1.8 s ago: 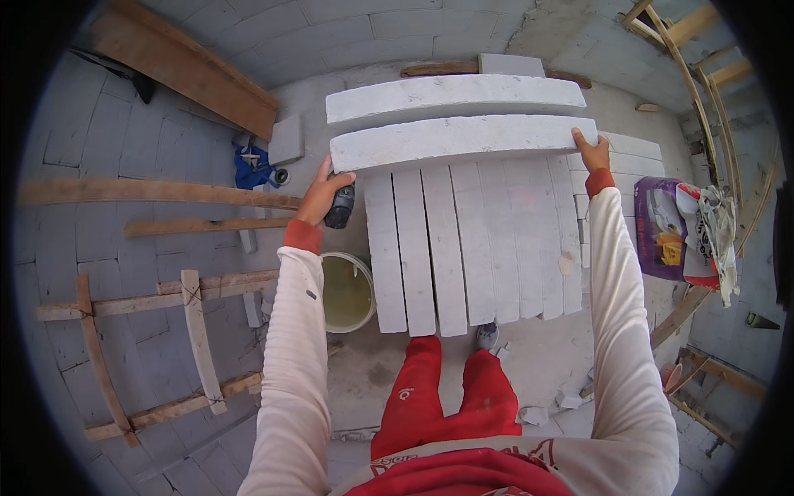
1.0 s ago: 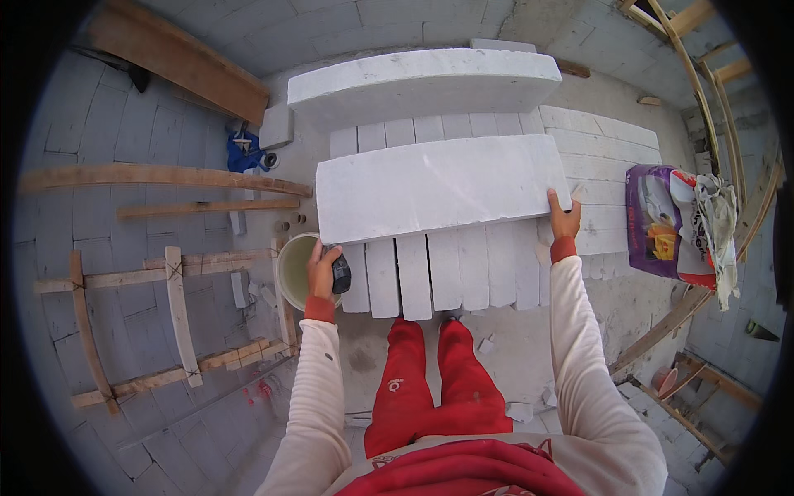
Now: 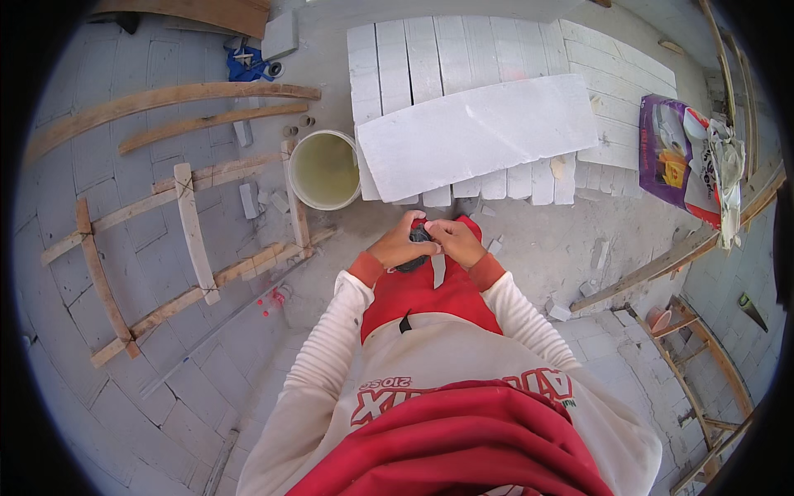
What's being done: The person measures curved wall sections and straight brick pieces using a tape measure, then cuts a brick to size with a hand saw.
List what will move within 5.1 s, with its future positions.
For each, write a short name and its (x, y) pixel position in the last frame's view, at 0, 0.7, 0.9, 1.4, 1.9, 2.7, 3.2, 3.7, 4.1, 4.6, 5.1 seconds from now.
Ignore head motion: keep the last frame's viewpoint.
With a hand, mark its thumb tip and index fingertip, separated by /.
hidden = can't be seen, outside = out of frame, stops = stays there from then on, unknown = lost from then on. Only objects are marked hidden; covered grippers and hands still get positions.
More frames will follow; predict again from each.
black tape measure with green tape: (416, 244) (357, 209) (361, 209) (358, 211) (360, 210) (357, 213) (352, 198) (348, 164) (354, 167) (340, 191) (403, 100)
left hand: (435, 246)/(421, 217) (386, 193)/(380, 200) (389, 195)/(384, 200) (381, 202)/(380, 201) (382, 201)/(384, 200) (380, 200)/(382, 203) (370, 182)/(372, 185) (367, 152)/(371, 152) (369, 156)/(374, 151) (369, 184)/(372, 177) (419, 114)/(411, 74)
right hand: (433, 225)/(425, 227) (517, 149)/(525, 148) (520, 151)/(527, 149) (508, 161)/(515, 160) (503, 161)/(511, 160) (504, 158)/(508, 159) (497, 147)/(502, 148) (494, 105)/(498, 105) (492, 107)/(496, 108) (487, 140)/(490, 142) (479, 200)/(473, 202)

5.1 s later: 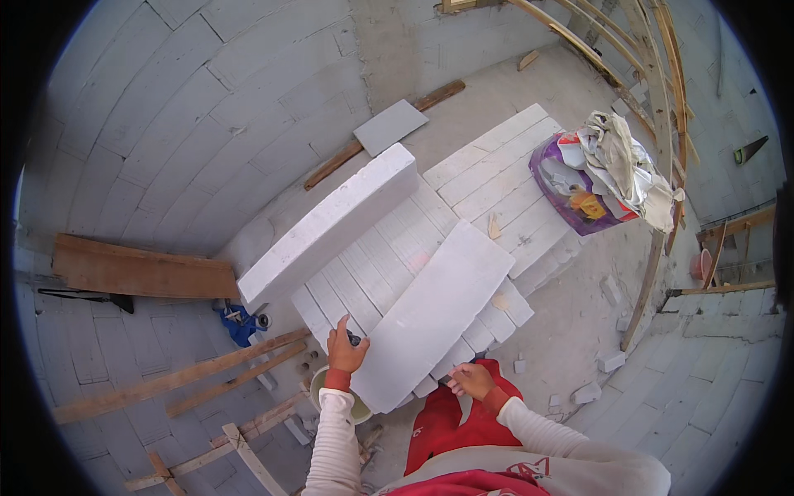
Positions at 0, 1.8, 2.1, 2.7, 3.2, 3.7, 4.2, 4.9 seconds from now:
white aerated concrete block: (432, 316) (432, 316) (432, 316) (432, 316) (428, 302) (422, 303) (423, 306) (415, 309)
black tape measure with green tape: (352, 340) (370, 303) stops
hand saw with orange handle: hidden hidden hidden (520, 382) (554, 343) (500, 360) (464, 346) (468, 347)
right hand: (451, 373)/(449, 375) (505, 292)/(493, 285) unknown

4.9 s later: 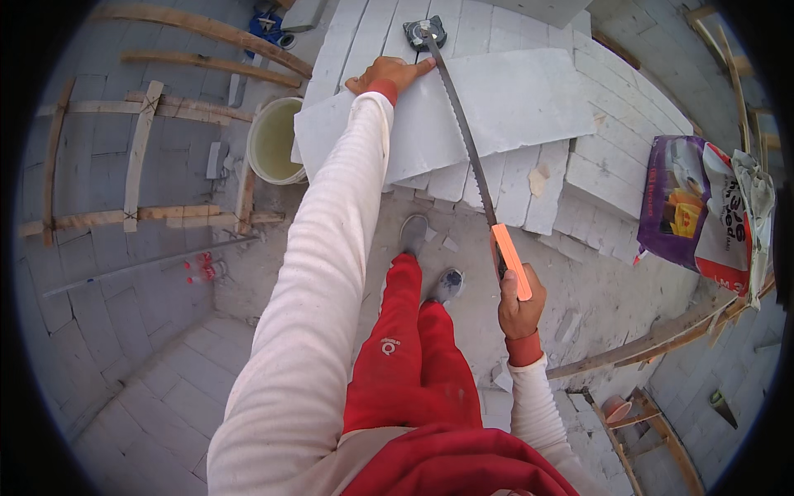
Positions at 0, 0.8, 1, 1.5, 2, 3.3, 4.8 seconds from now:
hand saw with orange handle: (478, 174) (482, 185) (475, 161) (485, 191) (484, 186) (480, 189) (482, 200)
left hand: (437, 65)/(408, 73) (431, 62)/(406, 72) (431, 60)/(406, 71) (428, 60)/(405, 71) (430, 60)/(406, 70) (424, 58)/(400, 73) (421, 62)/(402, 75)
right hand: (508, 267)/(509, 277) (506, 281)/(506, 292) (500, 251)/(501, 263) (510, 289)/(511, 299) (504, 284)/(508, 295) (506, 293)/(508, 305) (505, 308)/(506, 317)

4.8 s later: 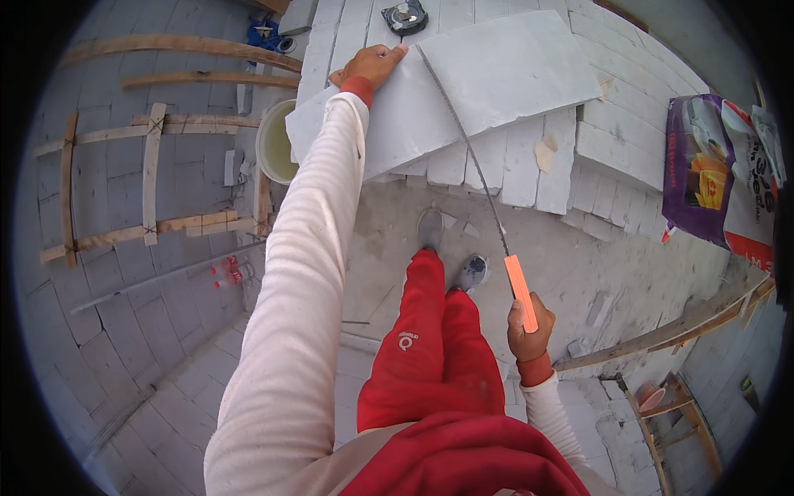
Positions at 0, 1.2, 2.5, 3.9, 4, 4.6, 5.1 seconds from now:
hand saw with orange handle: (483, 181) (469, 152) (478, 161) (467, 150) (471, 147) (466, 148) (483, 171)
left hand: (406, 47)/(391, 63) (405, 48)/(392, 56) (424, 99)/(392, 56) (418, 100)/(383, 53) (421, 119)/(387, 59) (393, 157)/(400, 80) (391, 154)/(400, 76)
right hand: (514, 296)/(517, 306) (504, 257)/(507, 266) (513, 255)/(514, 262) (498, 234)/(502, 245) (499, 236)/(503, 245) (505, 267)/(513, 280) (514, 286)/(522, 300)

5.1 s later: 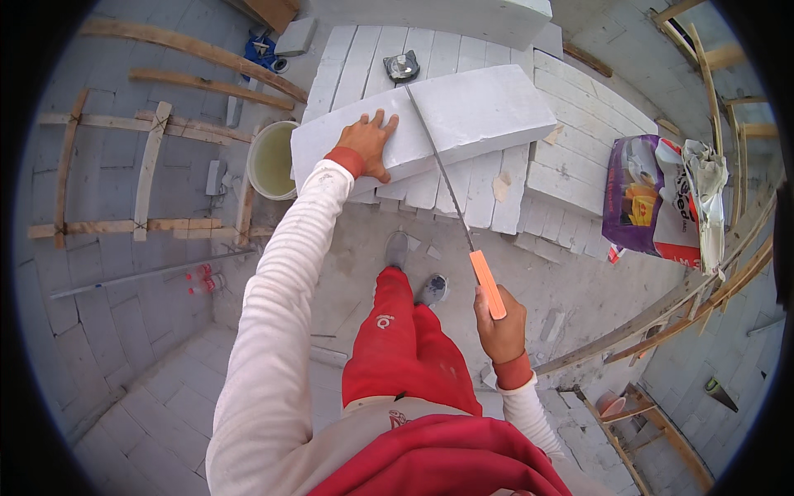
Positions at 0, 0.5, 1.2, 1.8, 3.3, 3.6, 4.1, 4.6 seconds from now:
white aerated concrete block: (426, 125) (426, 123) (425, 118) (428, 114) (427, 106) (425, 107) (430, 109) (429, 128)
hand saw with orange handle: (454, 198) (459, 212) (440, 165) (460, 217) (438, 150) (456, 199) (446, 167) (442, 168)
left hand: (379, 181)/(393, 117) (372, 171)/(388, 110) (364, 158)/(384, 103) (363, 151)/(384, 98) (369, 139)/(388, 92) (366, 132)/(380, 89) (373, 139)/(385, 93) (384, 176)/(397, 120)
right hand: (474, 280)/(481, 292) (484, 298)/(487, 311) (464, 253)/(469, 265) (486, 307)/(487, 314) (457, 217)/(461, 228) (477, 275)/(475, 283) (469, 253)/(469, 259) (462, 247)/(466, 255)

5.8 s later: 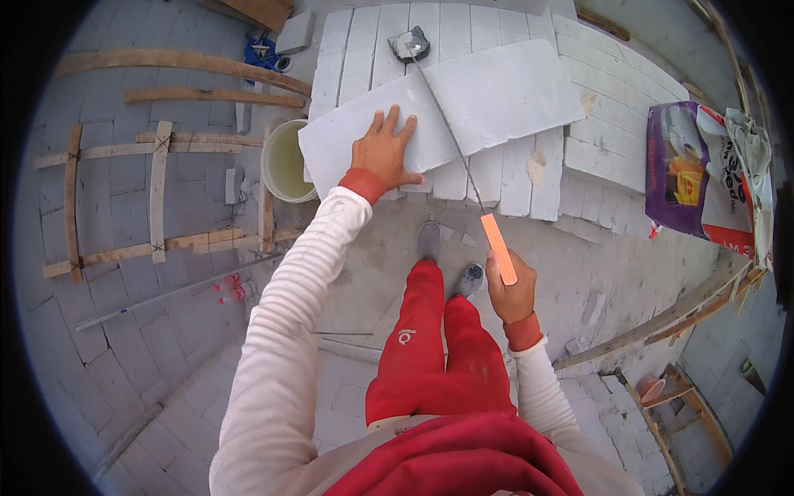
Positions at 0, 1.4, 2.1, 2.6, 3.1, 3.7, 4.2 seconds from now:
white aerated concrete block: (443, 114) (443, 113) (444, 112) (441, 125) (447, 131) (460, 144) (461, 139)
hand saw with orange handle: (464, 164) (449, 123) (476, 184) (475, 178) (489, 203) (473, 163) (481, 175)
left hand: (413, 162)/(408, 113) (404, 149)/(382, 92) (409, 146)/(383, 85) (418, 160)/(385, 94) (424, 172)/(394, 111) (431, 175)/(408, 114) (436, 165)/(406, 110)
right hand: (490, 251)/(494, 262) (481, 216)/(485, 229) (506, 285)/(509, 295) (506, 282)/(509, 289) (520, 309)/(520, 313) (507, 278)/(507, 283) (517, 295)/(516, 296)

